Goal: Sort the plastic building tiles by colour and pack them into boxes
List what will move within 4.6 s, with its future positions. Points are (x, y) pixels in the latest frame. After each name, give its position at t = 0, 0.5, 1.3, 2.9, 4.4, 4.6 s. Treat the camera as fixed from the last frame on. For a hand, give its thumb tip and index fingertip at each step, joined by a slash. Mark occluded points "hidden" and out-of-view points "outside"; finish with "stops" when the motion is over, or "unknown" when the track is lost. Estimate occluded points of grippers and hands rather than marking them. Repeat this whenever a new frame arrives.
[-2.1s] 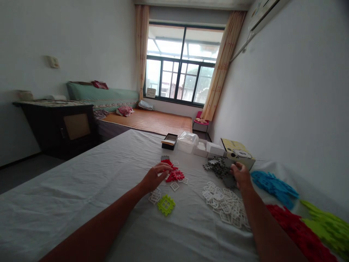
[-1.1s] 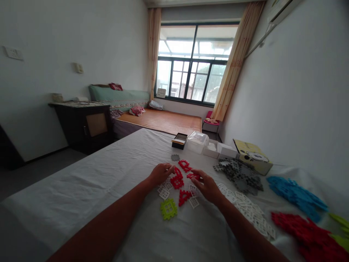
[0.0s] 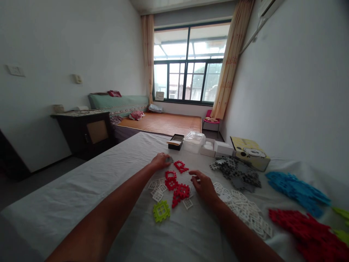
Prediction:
grey square tile: (170, 159) (199, 173) hidden hidden hidden hidden
red square tile: (183, 191) (183, 191) (183, 191) (329, 239) hidden hidden
red square tile: (170, 175) (170, 175) (170, 175) (170, 175) (328, 229) hidden
left hand: (171, 163)/(172, 159) (185, 186)/(190, 173) (165, 171)/(170, 169) (172, 178)/(174, 174) (167, 172)/(170, 173) (167, 172)/(170, 173)
right hand: (193, 177)/(189, 174) (202, 168)/(201, 167) (234, 178)/(235, 180) (319, 233)/(326, 230) (321, 229)/(321, 225) unknown

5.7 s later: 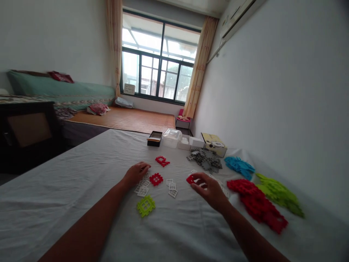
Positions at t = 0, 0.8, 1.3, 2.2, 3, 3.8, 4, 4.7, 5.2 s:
red open square frame tile: (160, 159) (160, 159) (160, 161) (246, 173) hidden hidden hidden hidden hidden
red triangle tile: (165, 164) (165, 164) (165, 164) (165, 164) (165, 164) (165, 164) (165, 164) (164, 167) (193, 173)
red square lattice tile: (156, 179) (156, 179) (156, 179) (156, 179) (156, 179) (251, 182) hidden hidden hidden
right hand: (193, 185)/(193, 178) (237, 179)/(235, 179) (161, 166)/(163, 159) (246, 180)/(246, 173) (161, 190)/(159, 182) (248, 185)/(248, 178) (257, 187)/(257, 180) (166, 171)/(164, 166) (195, 175)/(193, 170)

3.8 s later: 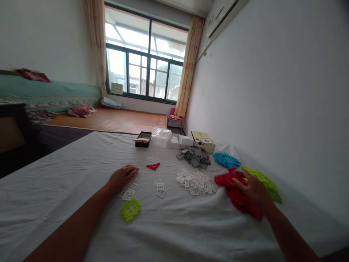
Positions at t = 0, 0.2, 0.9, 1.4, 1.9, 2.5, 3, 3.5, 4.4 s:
lime green square tile: (131, 210) (131, 210) (131, 210) (131, 210) (131, 210) (133, 209) (228, 167) hidden hidden
red triangle tile: (154, 167) (154, 167) (152, 168) (180, 172) hidden hidden hidden hidden hidden
small white square tile: (150, 159) (150, 159) (150, 159) (150, 159) (150, 159) (150, 159) (150, 159) (150, 159) (146, 166)
right hand: (232, 179)/(232, 172) (241, 180)/(241, 174) (153, 172)/(151, 167) (182, 174)/(180, 169) unknown

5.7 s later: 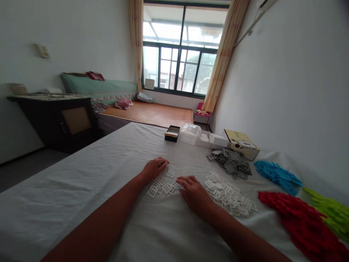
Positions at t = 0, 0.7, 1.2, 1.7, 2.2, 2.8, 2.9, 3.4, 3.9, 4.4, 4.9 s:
white window tile: hidden hidden hidden (176, 195) (178, 201) hidden hidden hidden hidden hidden hidden
left hand: (167, 163)/(169, 164) (176, 170)/(178, 172) (177, 166)/(181, 169) (176, 168)/(180, 171) (175, 167)/(178, 171) (176, 168)/(178, 171) stops
right hand: (185, 188)/(178, 181) (206, 176)/(201, 175) (175, 203)/(168, 198) (177, 198)/(173, 195) (195, 183)/(188, 179) (174, 205)/(164, 197) (173, 207)/(164, 201) (181, 200)/(173, 198) (197, 182)/(194, 180) (174, 205)/(169, 203) (194, 185)/(187, 182)

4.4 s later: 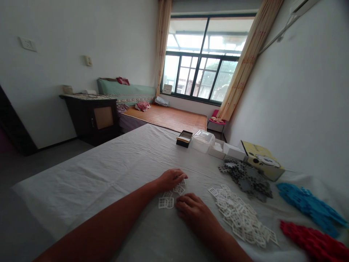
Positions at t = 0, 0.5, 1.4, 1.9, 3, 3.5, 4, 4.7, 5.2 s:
right hand: (179, 212)/(175, 209) (203, 196)/(195, 190) (179, 214)/(173, 199) (186, 209)/(182, 205) (188, 212)/(180, 200) (186, 211)/(181, 212) (209, 193)/(202, 188) (186, 212)/(177, 206) (191, 205)/(185, 204)

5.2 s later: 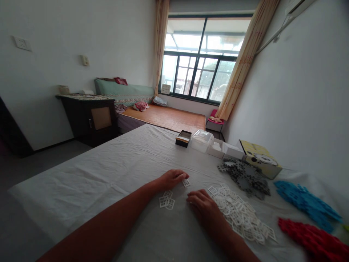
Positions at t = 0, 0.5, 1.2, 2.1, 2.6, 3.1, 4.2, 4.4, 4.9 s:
white window tile: (170, 204) (170, 204) hidden (177, 207) (209, 197) hidden hidden hidden hidden
white window tile: hidden hidden hidden (171, 204) (171, 204) hidden (215, 196) hidden hidden
white arched frame tile: hidden hidden hidden (167, 195) (167, 195) (167, 195) (167, 195) (167, 195) (178, 204)
right hand: (191, 204)/(185, 203) (203, 201)/(193, 198) (174, 228)/(168, 203) (183, 213)/(178, 210) (211, 199)/(208, 201) (172, 230)/(166, 205) (214, 195)/(210, 195) (189, 206)/(185, 190) (182, 214)/(177, 210)

